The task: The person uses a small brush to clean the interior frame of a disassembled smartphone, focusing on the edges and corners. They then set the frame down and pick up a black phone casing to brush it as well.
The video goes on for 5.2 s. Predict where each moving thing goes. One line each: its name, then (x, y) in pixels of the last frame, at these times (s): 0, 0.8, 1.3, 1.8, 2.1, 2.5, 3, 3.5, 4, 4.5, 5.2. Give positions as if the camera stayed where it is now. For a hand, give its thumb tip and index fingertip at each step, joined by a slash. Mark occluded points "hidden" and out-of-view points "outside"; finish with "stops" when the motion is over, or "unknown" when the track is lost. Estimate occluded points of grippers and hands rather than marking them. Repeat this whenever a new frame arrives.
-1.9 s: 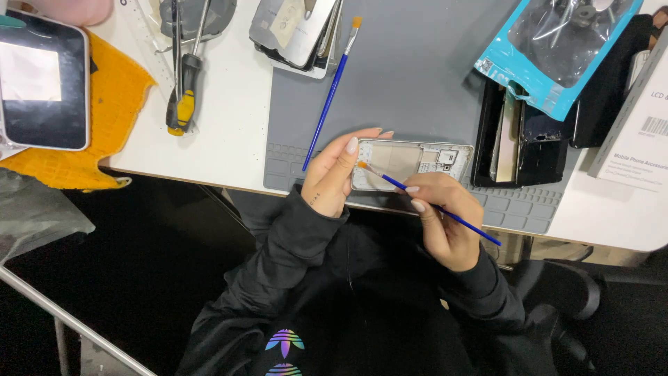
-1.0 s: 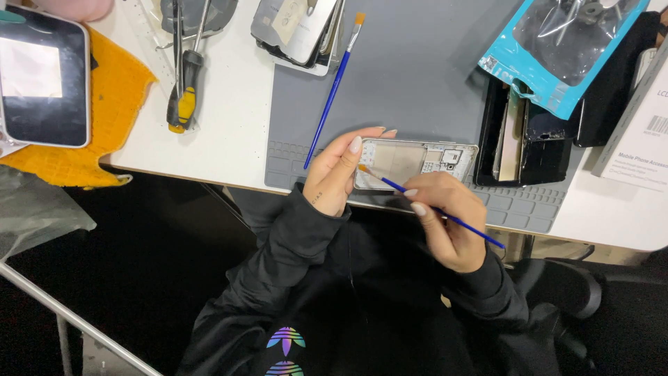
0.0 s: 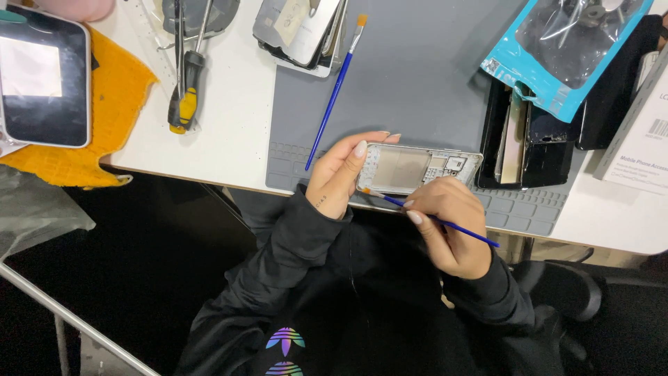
blue-handled small brush: (430, 217) (429, 217) (431, 213) (431, 219) (422, 225) (437, 220) (447, 210) (441, 214) (435, 217) (428, 224) (427, 218)
right hand: (411, 213)/(406, 210) (411, 212)/(402, 205) (413, 210)/(404, 202) (412, 216)/(405, 206) (405, 222)/(401, 210) (414, 213)/(408, 204) (423, 198)/(420, 187) (418, 203)/(414, 197) (413, 214)/(408, 204) (406, 220)/(399, 211) (404, 215)/(398, 206)

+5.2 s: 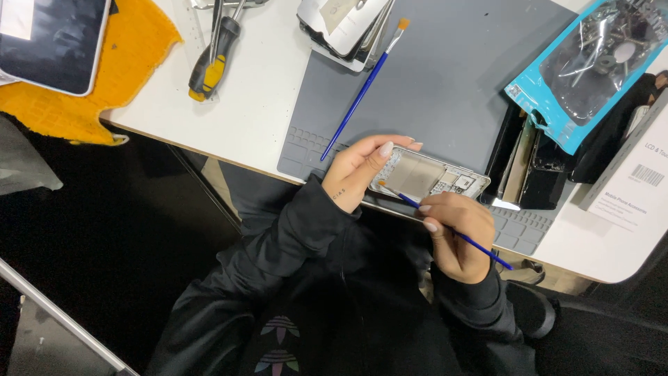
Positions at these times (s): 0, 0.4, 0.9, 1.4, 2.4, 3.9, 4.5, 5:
silver smartphone frame: (426, 182) (426, 181) (418, 180) (443, 167) (401, 175) (394, 173) stops
blue-handled small brush: (445, 225) (446, 225) (512, 206) (481, 185) (487, 215) (490, 210) (480, 213) (477, 212)
left hand: (387, 144)/(409, 137) (387, 146)/(409, 140) (386, 142)/(406, 133) (438, 205)/(439, 143) (379, 121)/(441, 172) (386, 136)/(425, 164) (384, 139)/(426, 166) (384, 138)/(426, 171)
right hand: (423, 219)/(416, 210) (424, 215)/(422, 214) (532, 206)/(507, 202) (510, 191)/(491, 188) (482, 211)/(474, 195) (485, 200)/(471, 185) (473, 210)/(459, 190) (464, 205)/(449, 191)

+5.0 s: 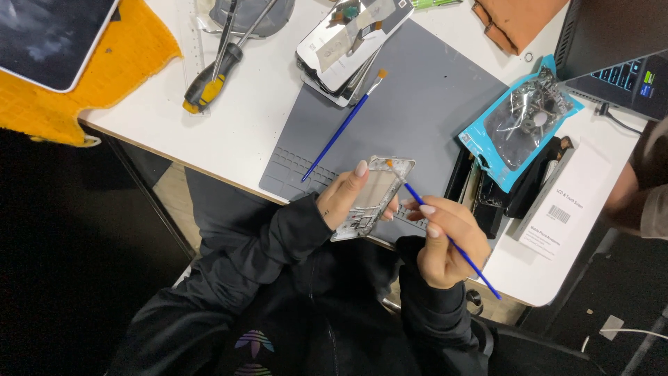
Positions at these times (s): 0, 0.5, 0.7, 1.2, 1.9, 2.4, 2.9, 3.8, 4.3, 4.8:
blue-handled small brush: (444, 230) (431, 229) (431, 230) (425, 231) (433, 234) (440, 244) (457, 244) (467, 239) (464, 247) (410, 244)
left hand: (365, 164)/(398, 196) (368, 162)/(401, 196) (368, 163)/(404, 196) (370, 166)/(404, 198) (372, 167)/(402, 203) (370, 167)/(398, 205) (370, 168)/(397, 206) (372, 163)/(406, 204) (363, 164)/(407, 184) (362, 159)/(401, 206)
right hand: (434, 223)/(421, 211) (422, 225)/(411, 214) (423, 227)/(414, 213) (418, 233)/(408, 217) (427, 232)/(415, 220) (430, 238)/(418, 225) (449, 234)/(436, 220) (464, 228)/(448, 218) (459, 241)/(444, 229) (408, 245)/(402, 228)

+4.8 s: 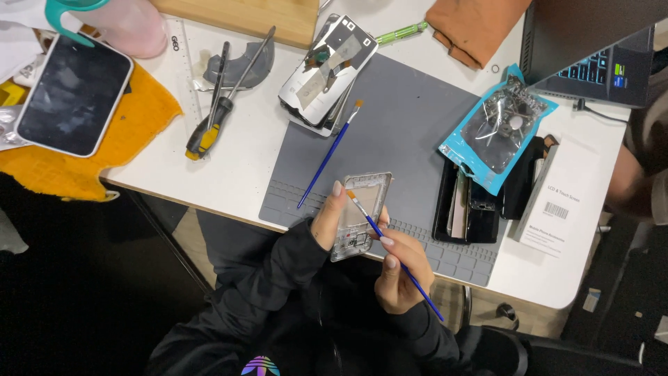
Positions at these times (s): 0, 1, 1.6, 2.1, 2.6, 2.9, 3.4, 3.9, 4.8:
blue-handled small brush: (395, 256) (393, 250) (406, 245) (410, 251) (418, 249) (415, 260) (431, 254) (429, 261) (400, 273)
left hand: (337, 182)/(384, 221) (333, 182)/(391, 215) (323, 193)/(346, 194) (339, 180)/(394, 211) (337, 183)/(384, 210) (339, 181)/(384, 208) (344, 186)/(386, 205) (345, 191)/(384, 208) (341, 193)/(381, 206)
right hand: (392, 257)/(386, 241) (388, 250)/(378, 239) (395, 243)/(381, 236) (397, 249)/(385, 241) (408, 246)/(396, 233) (400, 254)/(390, 248) (422, 245)/(410, 235) (419, 253)/(411, 246) (394, 273)/(386, 260)

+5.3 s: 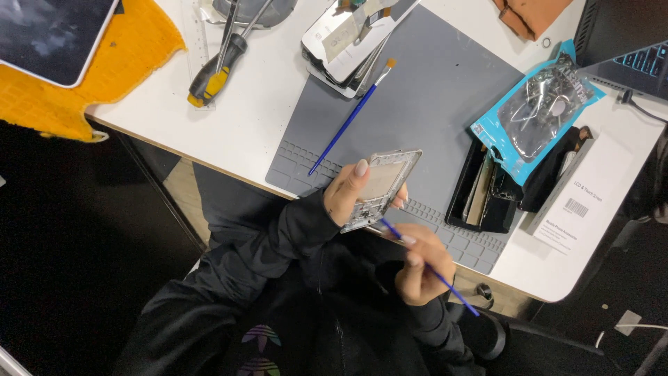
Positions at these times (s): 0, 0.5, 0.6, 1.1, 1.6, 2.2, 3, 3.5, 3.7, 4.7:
blue-handled small brush: (421, 256) (422, 259) (449, 250) (458, 251) (451, 245) (451, 242) (453, 239) (455, 239) (456, 236) (442, 255)
left hand: (366, 161)/(404, 182) (364, 163)/(402, 181) (370, 166)/(406, 178) (372, 168)/(406, 172) (372, 167)/(407, 166) stops
right hand: (412, 256)/(404, 241) (410, 255)/(399, 243) (442, 249)/(430, 231) (450, 243)/(441, 229) (437, 234)/(431, 220) (436, 229)/(436, 217) (435, 227)/(432, 215) (442, 229)/(437, 216) (445, 231)/(439, 215) (430, 245)/(424, 232)

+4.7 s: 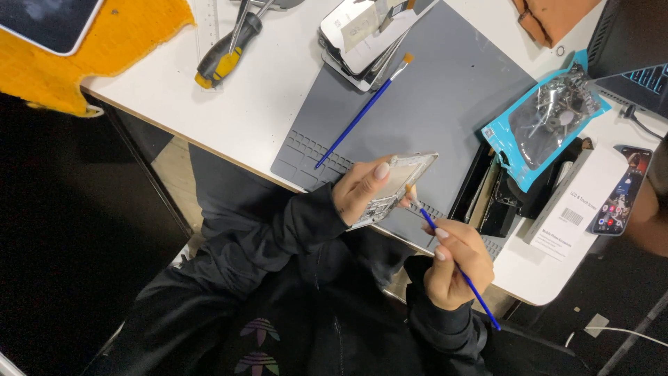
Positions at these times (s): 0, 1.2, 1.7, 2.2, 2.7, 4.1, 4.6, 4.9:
blue-handled small brush: (453, 259) (449, 257) (452, 253) (443, 257) (439, 257) (420, 270) (423, 272) (431, 268)
left hand: (390, 166)/(425, 169) (384, 164)/(420, 185) stops
right hand: (442, 248)/(435, 235) (435, 242)/(430, 233) (442, 240)/(431, 230) (433, 248)/(423, 235) (427, 251)/(414, 237) (406, 268)/(397, 251) (407, 270)/(398, 254) (422, 271)/(409, 251)

